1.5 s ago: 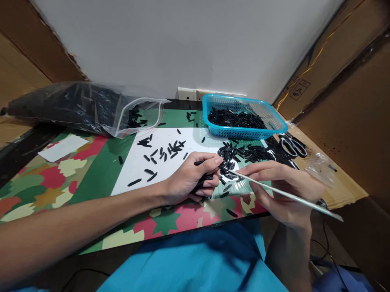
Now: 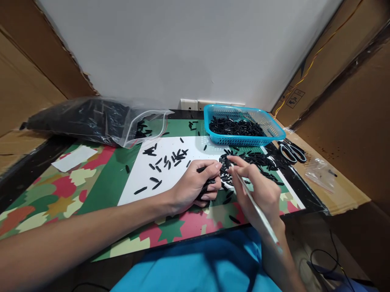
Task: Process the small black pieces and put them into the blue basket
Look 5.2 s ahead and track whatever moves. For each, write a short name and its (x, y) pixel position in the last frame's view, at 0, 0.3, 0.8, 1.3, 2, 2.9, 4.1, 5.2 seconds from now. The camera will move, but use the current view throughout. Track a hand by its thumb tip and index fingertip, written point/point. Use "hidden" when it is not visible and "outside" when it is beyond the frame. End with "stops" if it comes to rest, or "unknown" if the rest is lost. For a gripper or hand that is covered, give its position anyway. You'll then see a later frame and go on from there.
long thin metal blade tool: (258, 211) (259, 195) (221, 179) (198, 171) (193, 155) stops
handful of small black pieces: (206, 186) (207, 189) (207, 198) (213, 208) (200, 185) (202, 183) stops
left hand: (229, 162)/(215, 178) (229, 166)/(214, 181) (235, 173)/(219, 193) (245, 200)/(222, 210) (219, 160)/(211, 174) (214, 155)/(207, 174) stops
right hand: (234, 172)/(231, 178) (243, 168)/(236, 169) (213, 168)/(213, 169) (199, 152)/(196, 157) (223, 171)/(217, 170) (224, 160)/(218, 159) (211, 179)/(209, 183) (216, 176)/(212, 177)

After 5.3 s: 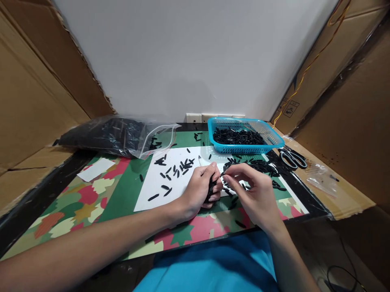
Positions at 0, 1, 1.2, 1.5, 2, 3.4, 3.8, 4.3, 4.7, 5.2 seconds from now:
small black piece: hidden hidden hidden hidden hidden hidden (219, 176) (226, 175) stops
left hand: (223, 161)/(216, 180) (225, 163)/(216, 181) (223, 162)/(215, 181) (222, 162)/(216, 181) (216, 160)/(216, 179) (218, 180)/(222, 186) (219, 180)/(224, 187) (225, 173)/(222, 189) stops
right hand: (227, 177)/(224, 179) (229, 172)/(226, 172) (228, 171)/(225, 174) (227, 170)/(224, 175) (235, 146)/(232, 153) (218, 177)/(220, 184) (225, 172)/(226, 181) (229, 171)/(230, 178) (226, 176)/(225, 176) (228, 175)/(227, 179)

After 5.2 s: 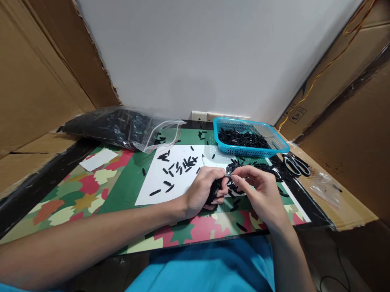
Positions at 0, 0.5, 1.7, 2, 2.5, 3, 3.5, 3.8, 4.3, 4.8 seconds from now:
right hand: (232, 176)/(230, 179) (232, 173)/(231, 180) (232, 173)/(230, 182) (232, 173)/(230, 180) (231, 175)/(229, 179) (232, 177)/(231, 181) (242, 154)/(243, 160) (233, 176)/(233, 182) (231, 179)/(232, 183) (232, 180)/(231, 186)

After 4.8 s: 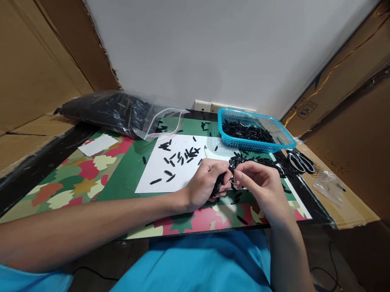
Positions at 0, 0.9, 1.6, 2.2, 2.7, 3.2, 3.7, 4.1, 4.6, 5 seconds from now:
handful of small black pieces: (218, 185) (217, 180) (220, 181) (218, 181) (214, 177) (213, 176) (217, 185) stops
left hand: (233, 163)/(226, 184) (226, 153)/(227, 178) (231, 154)/(228, 177) (232, 159)/(224, 175) (224, 154)/(221, 169) (224, 154)/(221, 171) (238, 162)/(225, 180) (235, 167)/(225, 182) stops
right hand: (235, 173)/(234, 178) (246, 148)/(243, 149) (227, 173)/(225, 181) (228, 165)/(228, 171) (229, 195)/(231, 200) (226, 193)/(230, 201) (237, 177)/(236, 180) (238, 174)/(240, 166) (238, 176)/(238, 173) (237, 174)/(238, 174)

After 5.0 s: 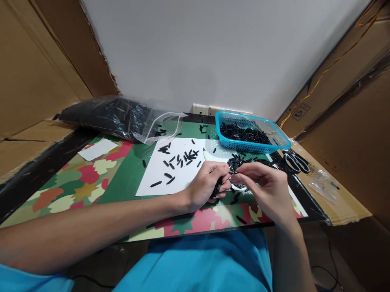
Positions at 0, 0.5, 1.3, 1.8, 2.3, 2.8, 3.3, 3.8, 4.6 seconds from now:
small black piece: hidden hidden (225, 175) (230, 170) (230, 169) (229, 168) (229, 169) (229, 168) hidden
left hand: (234, 167)/(224, 182) (233, 166)/(223, 180) (233, 159)/(227, 181) (229, 161)/(225, 180) (230, 162)/(222, 178) (231, 161)/(222, 178) (231, 161)/(221, 177) (230, 160)/(220, 176) (226, 165)/(222, 177)
right hand: (236, 175)/(236, 175) (237, 175)/(237, 177) (227, 180)/(224, 186) (234, 168)/(235, 176) (230, 169)/(231, 173) (231, 171)/(231, 173) (232, 172)/(231, 172) (232, 171)/(230, 172) (273, 140)/(271, 144)

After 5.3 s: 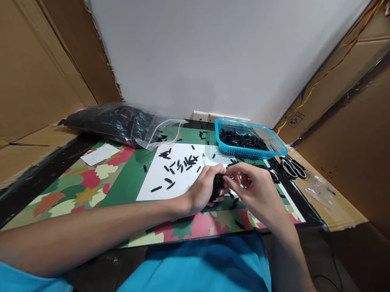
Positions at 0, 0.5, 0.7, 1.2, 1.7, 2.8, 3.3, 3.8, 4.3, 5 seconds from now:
left hand: (226, 164)/(227, 183) (228, 165)/(225, 185) (228, 165)/(224, 184) (229, 167)/(222, 183) (229, 167)/(222, 184) (234, 170)/(224, 188) (230, 165)/(224, 185) (232, 164)/(228, 191) (237, 171)/(229, 189) (233, 170)/(224, 184)
right hand: (225, 177)/(224, 182) (226, 174)/(223, 179) (235, 169)/(234, 175) (232, 174)/(231, 178) (234, 173)/(234, 177) (233, 177)/(232, 177) (251, 167)/(250, 164) (229, 180)/(222, 179) (238, 172)/(238, 177) (234, 177)/(231, 177)

